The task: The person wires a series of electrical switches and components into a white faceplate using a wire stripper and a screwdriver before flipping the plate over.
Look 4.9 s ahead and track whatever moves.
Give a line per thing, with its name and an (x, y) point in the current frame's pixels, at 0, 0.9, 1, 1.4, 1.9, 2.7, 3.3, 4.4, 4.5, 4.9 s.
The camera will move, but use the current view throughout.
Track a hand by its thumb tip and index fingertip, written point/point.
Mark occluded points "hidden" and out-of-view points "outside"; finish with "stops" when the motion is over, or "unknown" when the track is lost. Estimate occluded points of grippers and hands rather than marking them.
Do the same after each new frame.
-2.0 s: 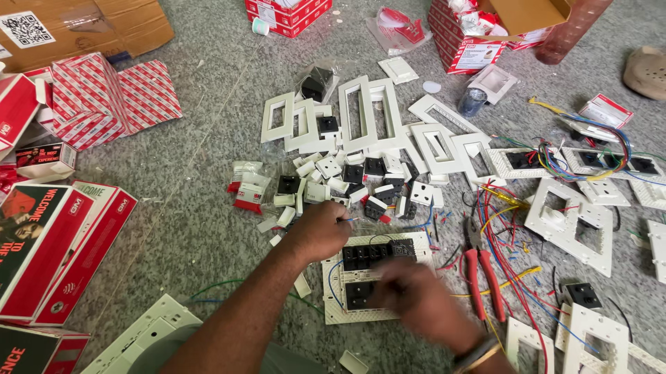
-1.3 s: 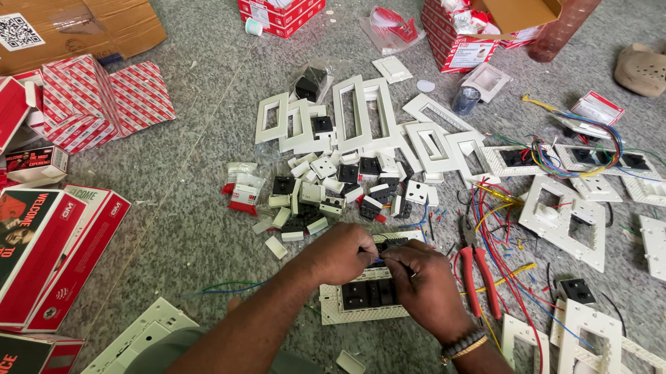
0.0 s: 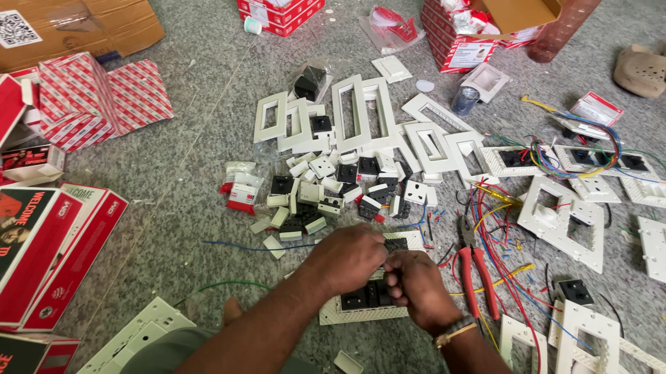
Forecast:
long blue wire: (286, 247) (281, 245) (283, 248) (290, 239) (278, 265) (276, 269) (267, 262) stops
red-handled wire stripper: (473, 267) (473, 267) (473, 267) (473, 267) (473, 267) (473, 267) (469, 263) (422, 290) (419, 290) (420, 295)
left hand: (371, 259)/(364, 265) (374, 257)/(368, 254) (375, 257)/(370, 255) (382, 255)/(373, 255) (402, 294)/(397, 282) (383, 287)/(383, 284) (379, 278)/(384, 275) (394, 264)/(393, 268) (393, 264)/(393, 268) (403, 280)/(384, 274)
right hand: (390, 259)/(387, 272) (386, 261)/(388, 249) (387, 256)/(385, 251) (423, 244)/(419, 262) (416, 296)/(409, 277) (399, 295)/(392, 284) (471, 282)/(479, 279) (431, 339)/(415, 305) (432, 339)/(419, 311) (427, 343)/(419, 320)

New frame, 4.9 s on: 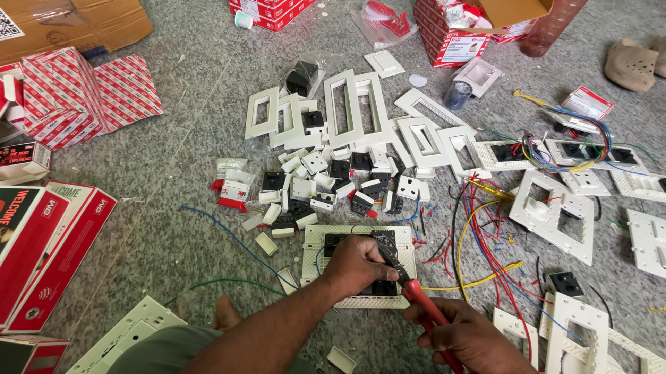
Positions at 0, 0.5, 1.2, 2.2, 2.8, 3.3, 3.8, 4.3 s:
long blue wire: (263, 263) (264, 264) (263, 263) (262, 262) (261, 240) (276, 247) stops
red-handled wire stripper: (414, 292) (407, 290) (410, 285) (463, 272) stops
left hand: (397, 277)/(378, 271) (395, 273)/(376, 270) (390, 268)/(381, 264) (381, 261)/(380, 260) (350, 260)/(353, 260) (366, 265)/(367, 261) (371, 274)/(363, 267) (365, 261)/(358, 266)
right hand: (421, 340)/(413, 317) (411, 338)/(401, 313) (416, 327)/(409, 305) (395, 270)/(394, 266) (390, 275)/(390, 272) (384, 262)/(382, 259) (384, 263)/(387, 267) (388, 262)/(386, 249)

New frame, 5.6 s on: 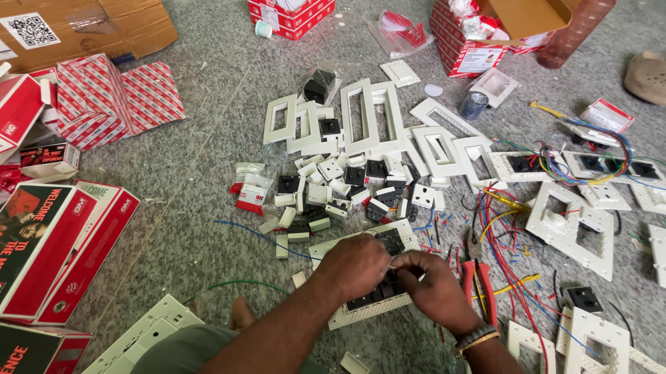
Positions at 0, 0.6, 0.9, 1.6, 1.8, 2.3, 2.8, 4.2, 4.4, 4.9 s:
white faceplate with black switches: (369, 273) (369, 273) (369, 273) (369, 273) (369, 273) (374, 260) (379, 257) (373, 256) stops
long blue wire: (291, 251) (292, 251) (291, 252) (286, 263) (286, 263) (267, 252) (266, 247) (267, 251) (271, 251) (266, 248)
yellow screwdriver: (507, 199) (507, 199) (507, 199) (507, 199) (507, 199) (507, 199) (497, 196) (379, 261) (374, 257) (397, 254)
left hand: (379, 267)/(371, 272) (379, 268)/(373, 271) (376, 270)/(370, 270) (373, 275)/(367, 276) (368, 277)/(362, 275) (365, 277)/(364, 269) (356, 281)/(360, 269) (358, 285)/(364, 274) (356, 278)/(358, 276) (353, 274)/(354, 271)
right hand: (397, 272)/(394, 277) (393, 271)/(391, 274) (392, 272)/(391, 275) (390, 274)/(389, 284) (391, 279)/(387, 276) (400, 277)/(402, 254) (499, 221)/(504, 209) (374, 275)/(376, 289) (373, 272)/(381, 284) (411, 275)/(406, 252)

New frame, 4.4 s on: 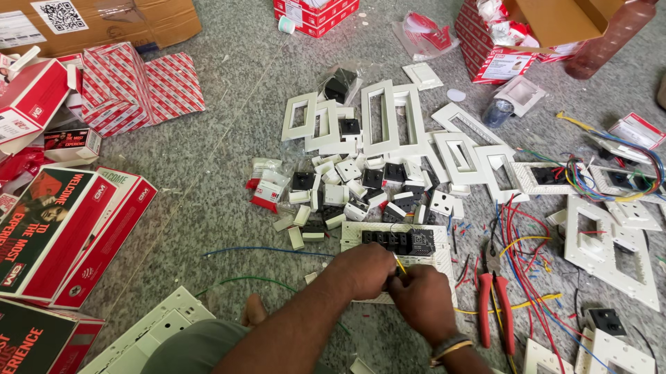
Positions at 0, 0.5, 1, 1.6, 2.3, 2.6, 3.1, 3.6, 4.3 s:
long blue wire: (289, 251) (285, 248) (290, 237) (298, 230) stops
yellow screwdriver: (401, 266) (426, 265) (424, 266) (417, 264) (415, 269) (408, 272) (411, 275) (413, 277) (405, 278)
left hand: (375, 285)/(376, 283) (373, 281)/(373, 277) (374, 279)/(376, 276) (387, 270)/(384, 275) (380, 269)/(379, 272) (370, 274)/(375, 272) (377, 276)/(377, 274) (379, 285)/(375, 281) (383, 284)/(379, 272)
right hand: (393, 279)/(400, 292) (433, 286)/(429, 262) (421, 274)/(424, 243) (414, 272)/(416, 246) (403, 274)/(418, 256) (407, 281)/(400, 254) (411, 281)/(407, 254) (417, 279)/(413, 255) (402, 280)/(402, 254)

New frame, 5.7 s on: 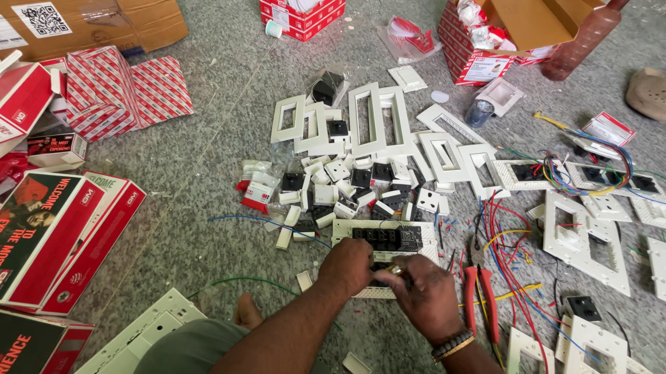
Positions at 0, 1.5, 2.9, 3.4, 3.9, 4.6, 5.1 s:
long blue wire: (286, 226) (345, 260) (420, 281) (420, 277) (423, 230) (406, 209) (439, 237)
red-handled wire stripper: (479, 286) (479, 286) (479, 286) (479, 286) (479, 286) (460, 274) (435, 268)
yellow screwdriver: (394, 270) (393, 362) stops
left hand: (368, 274)/(365, 264) (326, 257)/(328, 253) (374, 285)/(367, 272) (410, 272)/(403, 274) (384, 238)/(383, 243) (381, 229)/(384, 237) (399, 248)/(396, 255)
right hand: (381, 278)/(392, 261) (413, 290)/(417, 281) (426, 280)/(426, 284) (421, 278)/(420, 284) (493, 267)/(490, 259) (469, 307)/(460, 297) (434, 302)/(434, 300)

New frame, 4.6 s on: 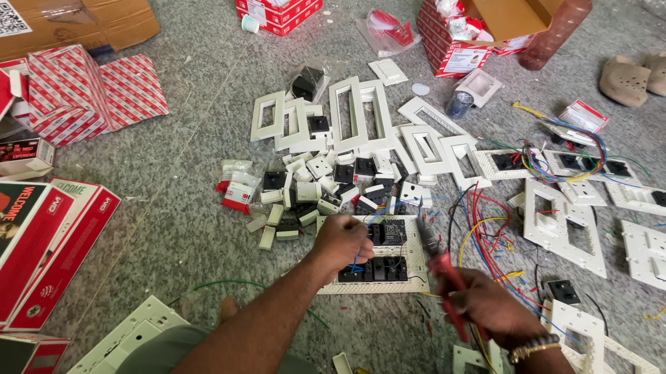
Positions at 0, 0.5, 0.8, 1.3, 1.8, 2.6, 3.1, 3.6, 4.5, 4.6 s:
white faceplate with black switches: (371, 255) (371, 255) (371, 255) (371, 255) (371, 255) (371, 255) (371, 255) (371, 255) (358, 262) (354, 264)
long blue wire: (387, 206) (421, 232) (398, 267) (394, 264) (393, 264) (378, 226) (373, 238) (372, 240) hidden hidden
red-handled wire stripper: (443, 268) (418, 264) (441, 261) (425, 250) (421, 248) (417, 269) (406, 271) (406, 271) (440, 251) (446, 254)
left hand: (363, 227)/(366, 235) (382, 245)/(379, 252) (382, 269)/(382, 269) (376, 273)/(380, 266) (382, 271)/(380, 267) (372, 234)/(373, 241) (382, 244)/(379, 248) (380, 245)/(378, 249) (390, 250)/(358, 247) (388, 245)/(368, 242)
right hand: (453, 301)/(445, 290) (419, 298)/(418, 296) (437, 295)/(433, 294) (409, 265)/(412, 274) (408, 265)/(412, 268) (418, 303)/(409, 287) (407, 309)/(402, 297) (407, 309)/(402, 298) (418, 273)/(417, 267) (434, 264)/(442, 265)

